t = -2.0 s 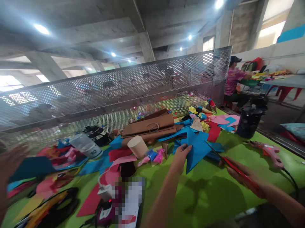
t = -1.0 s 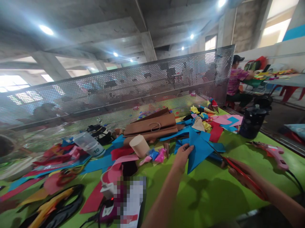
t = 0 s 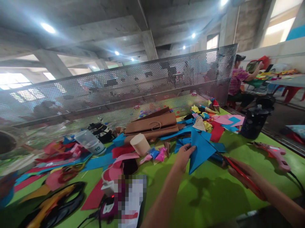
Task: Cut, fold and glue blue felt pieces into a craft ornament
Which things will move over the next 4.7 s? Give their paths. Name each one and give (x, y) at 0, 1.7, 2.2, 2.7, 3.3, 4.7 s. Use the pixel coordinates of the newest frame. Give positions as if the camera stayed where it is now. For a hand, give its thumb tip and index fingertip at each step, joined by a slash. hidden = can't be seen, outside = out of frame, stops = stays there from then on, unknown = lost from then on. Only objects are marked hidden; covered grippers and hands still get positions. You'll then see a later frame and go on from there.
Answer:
blue square sheet: (200, 149) (200, 148) (203, 152) (206, 157) (208, 159) (202, 157)
red-handled scissors: (237, 170) (243, 161) (244, 166) (241, 167) (238, 168) hidden
left hand: (198, 146)/(197, 147) (197, 146)/(197, 147) (199, 149)/(197, 148) (203, 152)/(202, 153) (206, 155)/(205, 156) (197, 156)/(196, 154)
right hand: (226, 167)/(223, 166) (229, 163)/(229, 157) (238, 169)/(230, 165) unknown

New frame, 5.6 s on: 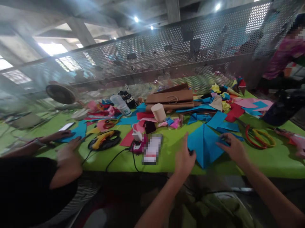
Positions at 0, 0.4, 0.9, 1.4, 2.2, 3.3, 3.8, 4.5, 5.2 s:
blue square sheet: (205, 144) (207, 151) (204, 154) (203, 152) (203, 151) stops
left hand: (193, 151)/(187, 135) (191, 158)/(201, 152) (203, 179)/(203, 162) (191, 156)/(188, 150) (191, 152)/(189, 147) (188, 150)/(190, 149) (189, 151)/(190, 148) (203, 176)/(202, 158) (189, 174)/(193, 157)
right hand: (216, 142)/(218, 139) (227, 159)/(216, 148) (223, 160)/(219, 159) (215, 150)/(215, 146) (221, 158)/(212, 150) (215, 153)/(211, 146) (214, 152)/(211, 145) (207, 162)/(204, 149) (220, 171)/(215, 156)

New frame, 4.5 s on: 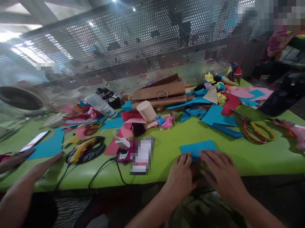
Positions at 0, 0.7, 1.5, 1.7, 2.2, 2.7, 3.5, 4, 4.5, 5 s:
blue square sheet: (198, 149) (198, 151) (201, 154) (197, 156) (208, 165) (206, 153) (203, 149) (204, 148) stops
left hand: (201, 181)/(198, 160) (186, 181)/(189, 162) (187, 158)/(189, 142) (188, 165)/(194, 146) (187, 181)/(199, 165) (190, 159)/(188, 164) (191, 155)/(188, 154) (188, 154)/(188, 151) (187, 154)/(189, 145) (188, 154)/(193, 149)
right hand: (204, 166)/(200, 151) (218, 174)/(213, 158) (218, 160)/(211, 143) (214, 159)/(197, 148) (231, 166)/(219, 163) (220, 156)/(227, 163) (219, 156)/(214, 149) stops

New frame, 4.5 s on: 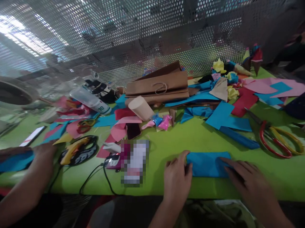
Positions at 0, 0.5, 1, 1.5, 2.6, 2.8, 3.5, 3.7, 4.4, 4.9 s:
blue square sheet: (208, 165) (212, 165) (212, 168) (213, 177) (209, 208) stops
left hand: (188, 164)/(190, 154) (189, 165)/(195, 158) (189, 167)/(198, 158) (216, 213)/(217, 177) (190, 199)/(192, 175) (183, 198)/(186, 176) (182, 167)/(181, 152) (182, 167)/(180, 152) (185, 172)/(183, 156) (187, 175)/(187, 160)
right hand: (227, 170)/(221, 159) (229, 170)/(222, 161) (228, 170)/(225, 163) (228, 176)/(223, 164) (224, 201)/(219, 184) (218, 196)/(211, 181) (222, 192)/(221, 176) stops

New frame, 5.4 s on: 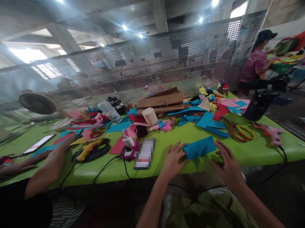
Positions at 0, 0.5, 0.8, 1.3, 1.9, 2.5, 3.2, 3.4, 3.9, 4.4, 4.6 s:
blue square sheet: (200, 148) (200, 147) (203, 154) (202, 152) (195, 144) (197, 144) (195, 136) (194, 136) (192, 138) (191, 137) (192, 140)
left hand: (188, 160)/(189, 155) (189, 161)/(193, 156) (182, 155)/(188, 148) (185, 152)/(188, 145) (180, 144)/(182, 138) (180, 146)/(181, 139) (180, 138)/(181, 132) (180, 138)/(180, 132) (179, 138)/(178, 136) (176, 138)/(175, 135) (175, 138)/(175, 136)
right hand: (213, 158)/(215, 143) (217, 151)/(213, 142) (226, 157)/(219, 153) (223, 155)/(217, 152) (216, 150)/(217, 136) (215, 149)/(210, 149) (208, 133)/(208, 129) (205, 133)/(208, 132) (203, 134)/(206, 133) unknown

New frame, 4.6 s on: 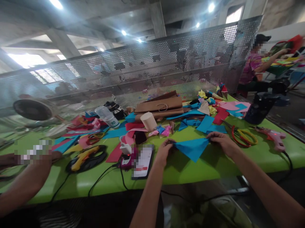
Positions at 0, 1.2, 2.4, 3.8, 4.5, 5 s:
blue square sheet: (193, 148) (199, 148) (201, 143) (201, 131) (201, 140) (202, 139)
left hand: (175, 144)/(175, 143) (195, 139)/(195, 144) (184, 142)/(183, 148) (189, 135)/(189, 136) (191, 135)/(192, 136) (191, 136)/(192, 136)
right hand: (209, 139)/(208, 138) (198, 139)/(200, 137) (210, 128)/(212, 131) (201, 134)/(201, 135) (200, 134)/(200, 136) unknown

